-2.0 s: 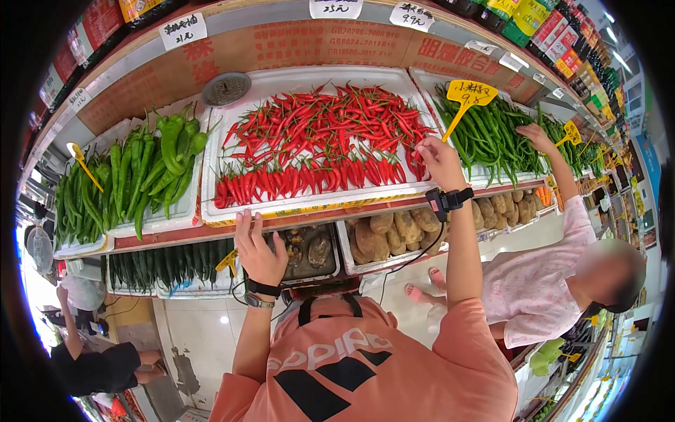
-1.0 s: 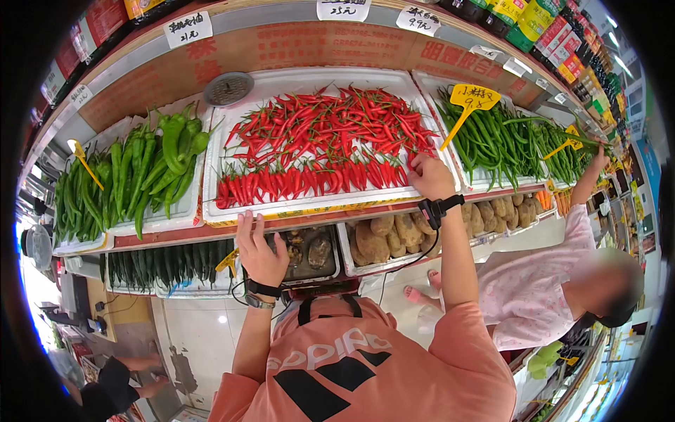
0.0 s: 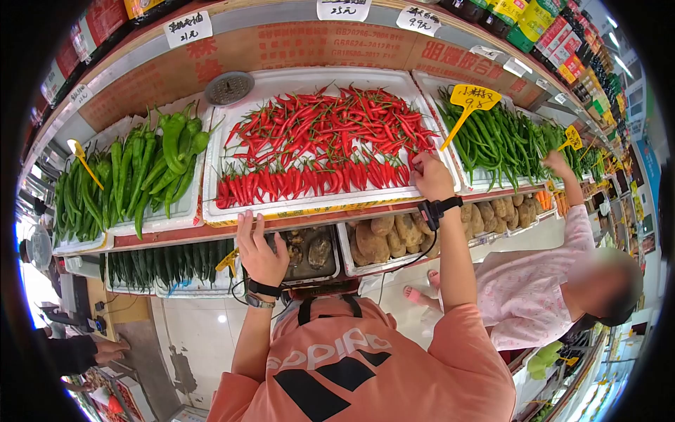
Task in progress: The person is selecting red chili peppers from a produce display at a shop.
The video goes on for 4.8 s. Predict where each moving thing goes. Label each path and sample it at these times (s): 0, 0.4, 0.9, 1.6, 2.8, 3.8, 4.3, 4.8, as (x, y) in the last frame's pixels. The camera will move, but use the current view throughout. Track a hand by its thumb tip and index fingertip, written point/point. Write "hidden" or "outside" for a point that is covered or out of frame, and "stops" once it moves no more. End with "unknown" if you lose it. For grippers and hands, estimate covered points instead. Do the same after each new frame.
small red chili pepper: hidden hidden (429, 172) (415, 173) (421, 167) (417, 169) (411, 169) (416, 166)
right hand: (414, 170)/(416, 161) (413, 169)/(419, 167) (435, 165)/(438, 166) (412, 173)/(416, 167) (419, 171)/(422, 167) (412, 169)/(417, 165) (410, 163)/(415, 160) (413, 166)/(419, 165)

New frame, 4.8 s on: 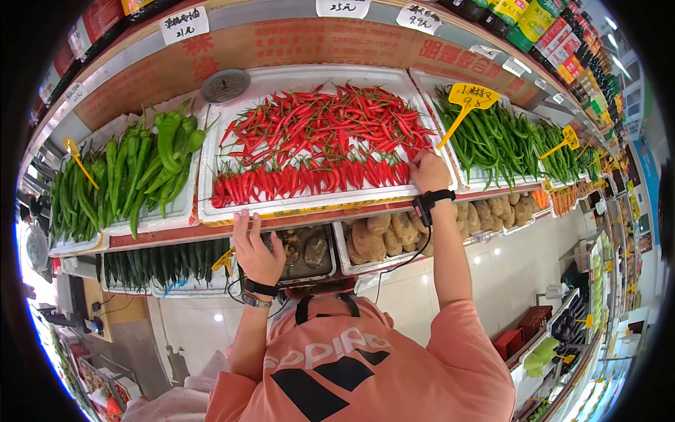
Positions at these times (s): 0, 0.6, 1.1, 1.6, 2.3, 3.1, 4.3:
right hand: (410, 164)/(416, 163) (414, 166)/(418, 165) (414, 170)/(421, 161) (411, 166)/(415, 158) (411, 168)/(412, 157) (407, 161)/(401, 151) (423, 172)/(421, 162)

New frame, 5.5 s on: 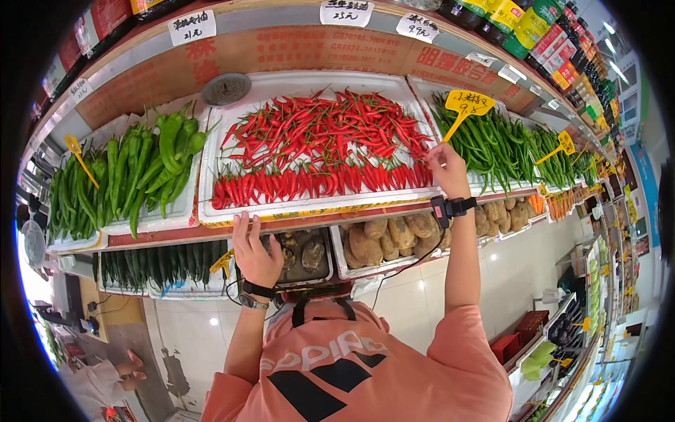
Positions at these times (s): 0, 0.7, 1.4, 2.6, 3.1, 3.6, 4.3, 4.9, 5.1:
small red chili pepper: hidden hidden hidden (383, 153) (392, 151) (409, 155) (423, 172) hidden hidden
right hand: (428, 158)/(430, 157) (433, 167)/(432, 155) (428, 166)/(429, 162) (389, 157)/(385, 148) (395, 155)/(393, 146) (411, 158)/(416, 148) (424, 171)/(431, 167) (402, 154)/(395, 141) (399, 153)/(394, 138)

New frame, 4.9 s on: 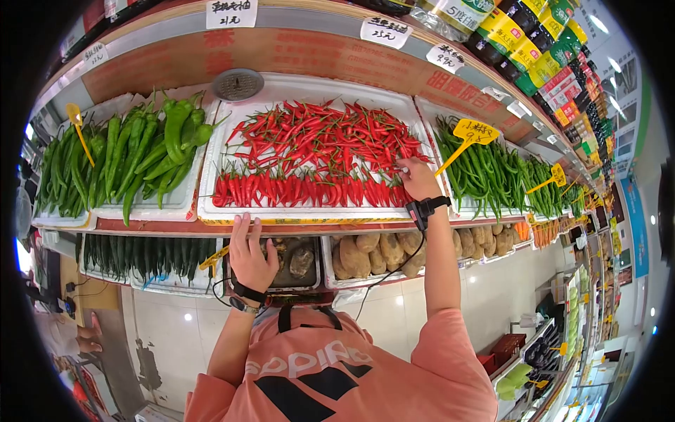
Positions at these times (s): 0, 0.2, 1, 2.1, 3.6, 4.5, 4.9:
small red chili pepper: hidden hidden (400, 167) (438, 193) (432, 196) stops
small red chili pepper: hidden hidden hidden hidden (354, 118) (413, 187) hidden
left hand: (265, 241)/(255, 219) (265, 241)/(256, 219) (265, 241)/(256, 219) (268, 240)/(257, 218) (351, 137)/(353, 135) (419, 177)/(413, 177) (399, 156)/(397, 151)
right hand: (403, 173)/(399, 159) (401, 171)/(398, 156) (401, 174)/(398, 165) (443, 181)/(446, 182) (432, 223)/(435, 214) stops

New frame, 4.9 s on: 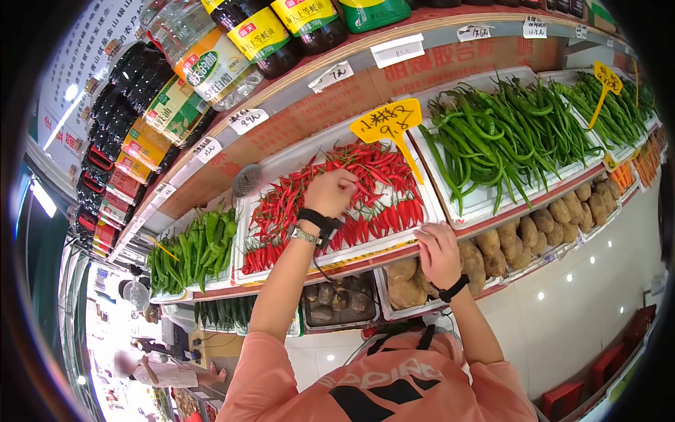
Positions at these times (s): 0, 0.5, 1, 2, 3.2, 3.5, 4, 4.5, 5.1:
small red chili pepper: hidden (318, 188) (323, 193) (393, 221) hidden hidden hidden hidden hidden
small red chili pepper: hidden hidden hidden hidden (328, 165) (335, 176) (379, 221) hidden hidden
left hand: (354, 189)/(354, 183) (321, 201)/(315, 195) (323, 200)/(318, 196) (399, 217)/(386, 221) (332, 167)/(322, 165) (336, 178)/(334, 178) (380, 218)/(370, 216) (361, 206)/(354, 209) (323, 185)/(325, 177)

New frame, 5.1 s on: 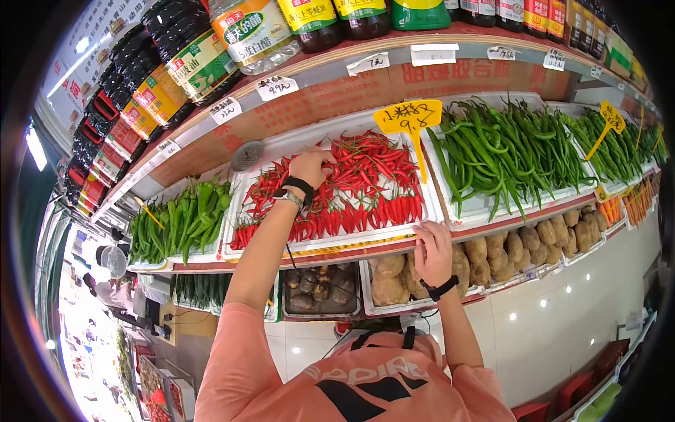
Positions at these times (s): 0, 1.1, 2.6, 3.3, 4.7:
small red chili pepper: (330, 165) (365, 207) (360, 212) hidden hidden
small red chili pepper: hidden hidden hidden (366, 158) (362, 206)
left hand: (328, 170)/(331, 162) (365, 198)/(361, 197) (363, 205)/(357, 204) (366, 164)/(364, 156) (366, 193)/(361, 195)

